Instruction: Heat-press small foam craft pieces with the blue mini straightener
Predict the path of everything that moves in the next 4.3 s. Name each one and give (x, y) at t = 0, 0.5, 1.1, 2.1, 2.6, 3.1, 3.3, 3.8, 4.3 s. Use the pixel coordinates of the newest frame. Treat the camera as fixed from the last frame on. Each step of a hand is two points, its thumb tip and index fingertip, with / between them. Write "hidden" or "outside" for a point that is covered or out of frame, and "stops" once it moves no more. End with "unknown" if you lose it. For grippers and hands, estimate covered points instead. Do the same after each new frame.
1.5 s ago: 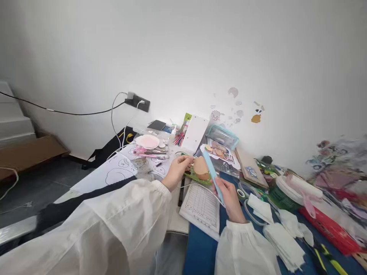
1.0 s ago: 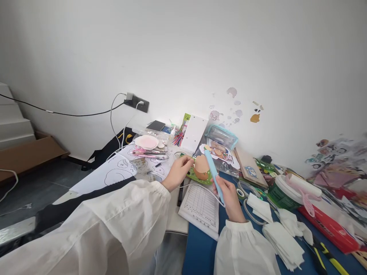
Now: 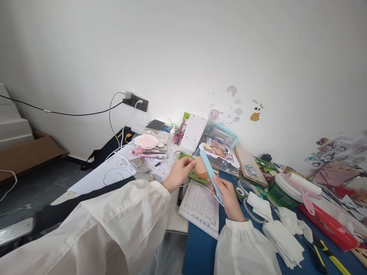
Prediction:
blue mini hair straightener: (210, 174) (221, 172) (211, 175) (213, 173) (208, 174) (215, 173) (232, 171) (247, 172) (250, 171)
round beige foam piece: (201, 164) (197, 158) (199, 161) (201, 160) (206, 163) (204, 162) (197, 158) (210, 149) (220, 150)
left hand: (197, 162)/(194, 167) (192, 157)/(190, 162) (199, 161)/(195, 165) (198, 159)/(193, 162) (203, 165)/(197, 169) (201, 163)/(197, 168) (196, 159)/(192, 164) (205, 147)/(203, 148) (217, 145)/(214, 143)
right hand: (214, 175)/(209, 182) (225, 172)/(215, 177) (214, 175)/(208, 183) (216, 174)/(208, 181) (211, 177)/(207, 185) (218, 174)/(213, 180) (236, 171)/(225, 176) (253, 172)/(238, 172) (256, 173)/(242, 170)

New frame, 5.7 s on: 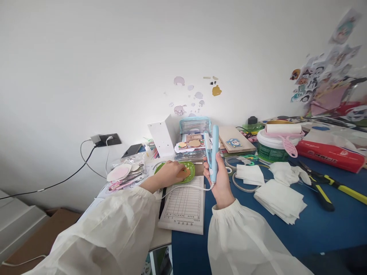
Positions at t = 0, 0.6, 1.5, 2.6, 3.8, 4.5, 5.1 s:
blue mini hair straightener: (213, 154) (214, 154) (192, 164) (181, 184) (186, 173) (188, 173) (190, 171)
orange hair-shaped foam piece: (185, 173) (179, 163) (165, 165) (167, 170) (172, 163) (179, 164) (179, 167)
left hand: (185, 177)/(186, 172) (184, 165)/(185, 163) (162, 169)/(159, 158) (162, 183)/(162, 160) (167, 170)/(168, 175) (174, 174)/(175, 179) (174, 174)/(173, 179)
right hand: (218, 151)/(205, 158) (218, 152)/(206, 158) (194, 165)/(188, 174) (182, 185)/(186, 194) (192, 167)/(194, 186) (196, 167)/(196, 187) (200, 165)/(198, 184)

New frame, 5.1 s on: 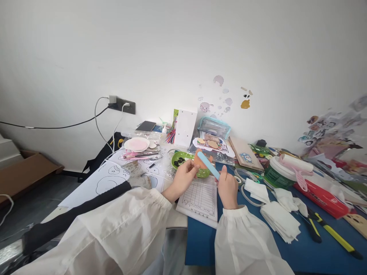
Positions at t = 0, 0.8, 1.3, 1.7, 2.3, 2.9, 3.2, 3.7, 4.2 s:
orange hair-shaped foam piece: (203, 160) (200, 160) (200, 162) (200, 161) (202, 162) (203, 166) (203, 164) (202, 165) (204, 171)

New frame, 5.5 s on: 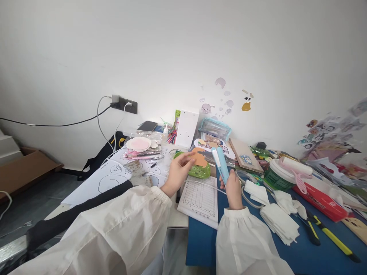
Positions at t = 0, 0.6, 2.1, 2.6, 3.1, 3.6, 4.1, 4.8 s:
orange hair-shaped foam piece: (199, 157) (199, 157) (203, 165) (203, 165) (203, 167) (200, 168) (204, 166) (195, 156)
left hand: (198, 159)/(196, 154) (201, 163)/(199, 164) (206, 172)/(203, 174) (203, 172)/(200, 175) (193, 168)/(198, 167) (190, 166)/(196, 164) (197, 163)/(200, 163) (199, 161)/(195, 162)
right hand: (227, 167)/(220, 178) (225, 168)/(214, 181) (229, 169)/(219, 182) (235, 169)/(224, 180) (232, 167)/(223, 177) stops

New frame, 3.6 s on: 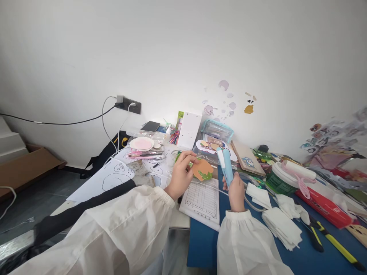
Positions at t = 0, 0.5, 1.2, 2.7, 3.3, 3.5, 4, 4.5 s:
blue mini hair straightener: (226, 167) (225, 167) (224, 167) (215, 171) (219, 169) (226, 167) (213, 172) (217, 171)
orange hair-shaped foam piece: (202, 169) (206, 167) (197, 156) (206, 167) stops
left hand: (192, 166)/(198, 165) (199, 164)/(202, 164) (201, 162)/(197, 162) (207, 171)/(204, 176) (205, 171)/(201, 175) (205, 170)/(201, 174) (207, 170)/(203, 174) (209, 172)/(204, 177)
right hand: (232, 169)/(223, 180) (234, 170)/(223, 180) (234, 171)/(222, 180) (228, 171)/(219, 185) (233, 172)/(223, 185) (236, 171)/(224, 182) (225, 171)/(218, 187) (228, 171)/(220, 187)

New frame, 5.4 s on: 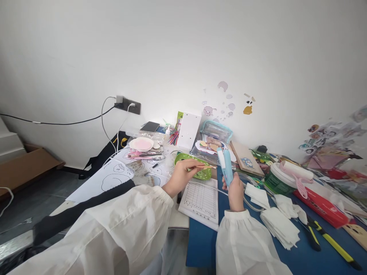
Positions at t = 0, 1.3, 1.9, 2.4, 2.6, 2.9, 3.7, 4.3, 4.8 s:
blue mini hair straightener: (227, 167) (220, 170) (216, 170) (212, 173) (215, 172) (219, 170) (220, 168) (218, 170) (212, 171)
orange hair-shaped foam piece: (201, 166) (202, 160) (205, 170) (207, 172) (206, 173) (205, 171) (202, 165) (201, 157) (208, 165)
left hand: (202, 167)/(206, 167) (200, 162)/(196, 167) (205, 170)/(200, 173) (205, 171)/(202, 175) (205, 170)/(201, 174) (204, 168)/(201, 173) (200, 162)/(196, 164) (201, 163)/(199, 165) (208, 171)/(204, 173)
right hand: (229, 170)/(223, 178) (228, 170)/(220, 182) (225, 172)/(218, 185) (224, 172)/(217, 186) (228, 172)/(219, 186) (231, 172)/(221, 185) (226, 169)/(221, 181) (223, 170)/(217, 181) (223, 172)/(214, 183)

